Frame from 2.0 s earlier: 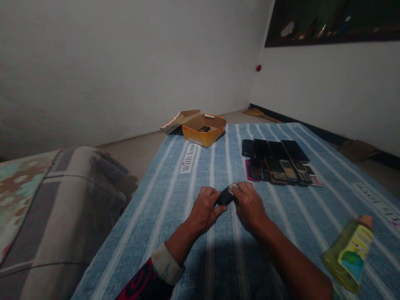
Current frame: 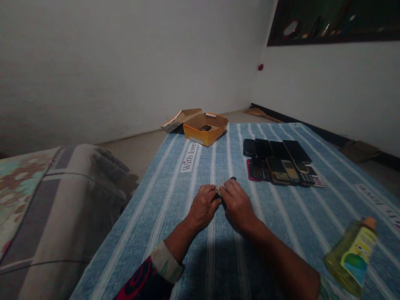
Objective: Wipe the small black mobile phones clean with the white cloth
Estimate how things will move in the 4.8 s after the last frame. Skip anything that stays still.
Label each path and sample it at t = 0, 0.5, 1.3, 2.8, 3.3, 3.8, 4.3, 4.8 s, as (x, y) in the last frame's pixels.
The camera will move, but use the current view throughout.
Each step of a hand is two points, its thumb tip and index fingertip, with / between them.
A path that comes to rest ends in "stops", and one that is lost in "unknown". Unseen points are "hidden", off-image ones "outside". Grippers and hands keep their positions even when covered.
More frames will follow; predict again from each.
small white cloth: (219, 190) (223, 187) (232, 177) (233, 175) (223, 185) (219, 183) (231, 180) (228, 179)
left hand: (220, 199)/(223, 197) (221, 199)/(223, 197) (220, 199)/(222, 197) (228, 185)/(229, 182) (223, 191)/(225, 189) stops
right hand: (223, 193)/(218, 191) (226, 189)/(221, 189) (237, 179)/(228, 179) (238, 178)/(226, 176) (228, 184)/(218, 187) (225, 184)/(217, 188) (233, 180)/(223, 184) (232, 181)/(221, 182)

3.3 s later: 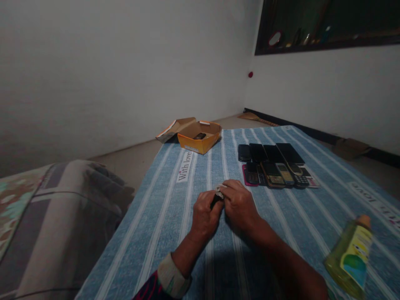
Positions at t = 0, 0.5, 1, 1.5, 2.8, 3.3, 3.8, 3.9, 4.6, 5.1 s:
small white cloth: (219, 193) (215, 192) (227, 187) (224, 188) (221, 193) (218, 194) (222, 190) (224, 188) (220, 192) (229, 186)
right hand: (224, 192)/(215, 196) (221, 193)/(213, 197) (229, 188)/(220, 193) (228, 189)/(217, 191) (226, 194)/(215, 197) (225, 196)/(217, 199) (227, 194)/(220, 197) (227, 194)/(220, 196) (227, 195)/(218, 198) (228, 188)/(222, 191)

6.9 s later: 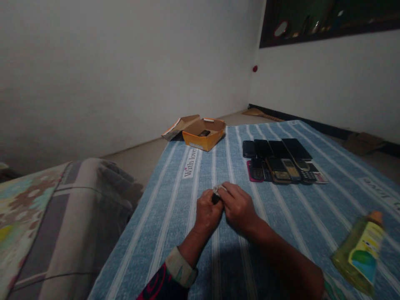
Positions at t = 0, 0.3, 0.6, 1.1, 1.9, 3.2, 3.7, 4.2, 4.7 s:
small white cloth: (217, 190) (223, 189) (232, 186) (230, 186) (216, 196) (231, 188) (231, 187) (228, 190) (227, 188)
right hand: (222, 195)/(216, 194) (226, 191)/(221, 193) (235, 189)/(227, 185) (234, 190)/(226, 185) (223, 199)/(217, 200) (233, 190)/(228, 191) (232, 190)/(225, 192) stops

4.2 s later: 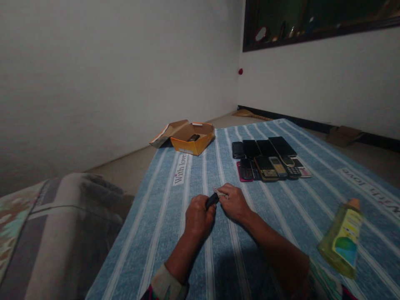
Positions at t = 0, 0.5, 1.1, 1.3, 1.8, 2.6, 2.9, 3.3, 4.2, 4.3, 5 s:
small black mobile phone: (212, 201) (210, 200) (208, 201) (207, 199) (208, 204) (211, 201) (206, 209) (204, 210) (218, 198) (219, 197) (223, 191)
small white cloth: (220, 193) (218, 192) (221, 194) (217, 192) (222, 188) (215, 194) (211, 196) (204, 208) (226, 186) (228, 185) (234, 182)
left hand: (211, 205)/(211, 205) (212, 202)/(213, 201) (213, 203)/(214, 201) (212, 201)/(213, 198) (212, 197)/(212, 201) (210, 202)/(211, 199) (209, 220)/(204, 207) (207, 215)/(205, 207) (213, 209)/(214, 196) (214, 208)/(215, 196) (219, 199)/(221, 187)
right hand: (222, 196)/(215, 199) (223, 196)/(214, 197) (223, 197)/(215, 200) (222, 196)/(211, 194) (224, 192)/(215, 185) (223, 199)/(211, 194) (218, 200)/(209, 200) (207, 207)/(205, 209) (231, 192)/(220, 185) (232, 190)/(222, 184) (236, 184)/(229, 180)

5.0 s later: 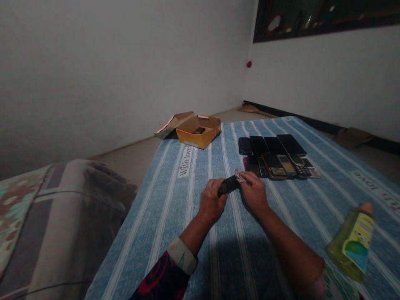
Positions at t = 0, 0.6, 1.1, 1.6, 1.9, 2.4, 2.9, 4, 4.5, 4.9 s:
small black mobile phone: (228, 186) (225, 187) (224, 187) (224, 187) (225, 186) (224, 184) (224, 186) (221, 190) (223, 186) (225, 183)
small white cloth: (240, 178) (226, 185) (229, 181) (232, 179) (232, 179) (224, 184) (231, 179) (226, 183) (224, 185) (223, 187)
right hand: (242, 180)/(235, 175) (232, 189)/(225, 186) (232, 187)/(225, 185) (233, 186)/(226, 185) (232, 187)/(225, 186) (231, 187)/(224, 187) (236, 183)/(227, 182) (231, 184)/(226, 187) (230, 189)/(222, 187) (227, 192)/(223, 192)

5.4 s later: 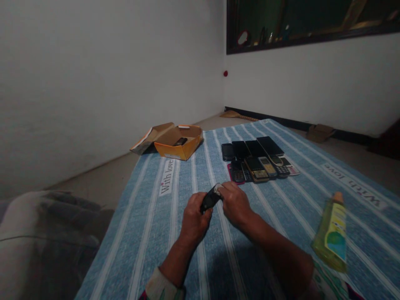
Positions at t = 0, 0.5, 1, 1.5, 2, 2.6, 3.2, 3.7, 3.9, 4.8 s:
small black mobile phone: (210, 200) (208, 204) (214, 199) (211, 191) (212, 191) (211, 191) (211, 190) (210, 189) (209, 191) (205, 196)
small white cloth: (218, 189) (210, 193) (221, 185) (215, 188) (222, 188) (221, 186) (223, 189) (215, 183) (211, 184) (213, 189)
left hand: (208, 208)/(210, 197) (209, 207)/(211, 196) (211, 206)/(213, 197) (216, 193)/(218, 193) (217, 193)/(216, 191) (215, 192)/(214, 189) (216, 191)/(214, 189) (217, 192)/(216, 185) (215, 193)/(216, 189) (208, 199)/(207, 193)
right hand: (222, 195)/(215, 197) (215, 195)/(211, 197) (225, 189)/(216, 189) (222, 192)/(211, 188) (221, 189)/(216, 193) (222, 189)/(214, 190) (221, 189)/(216, 189) (221, 189)/(209, 184) (218, 190)/(207, 187) (218, 196)/(207, 191)

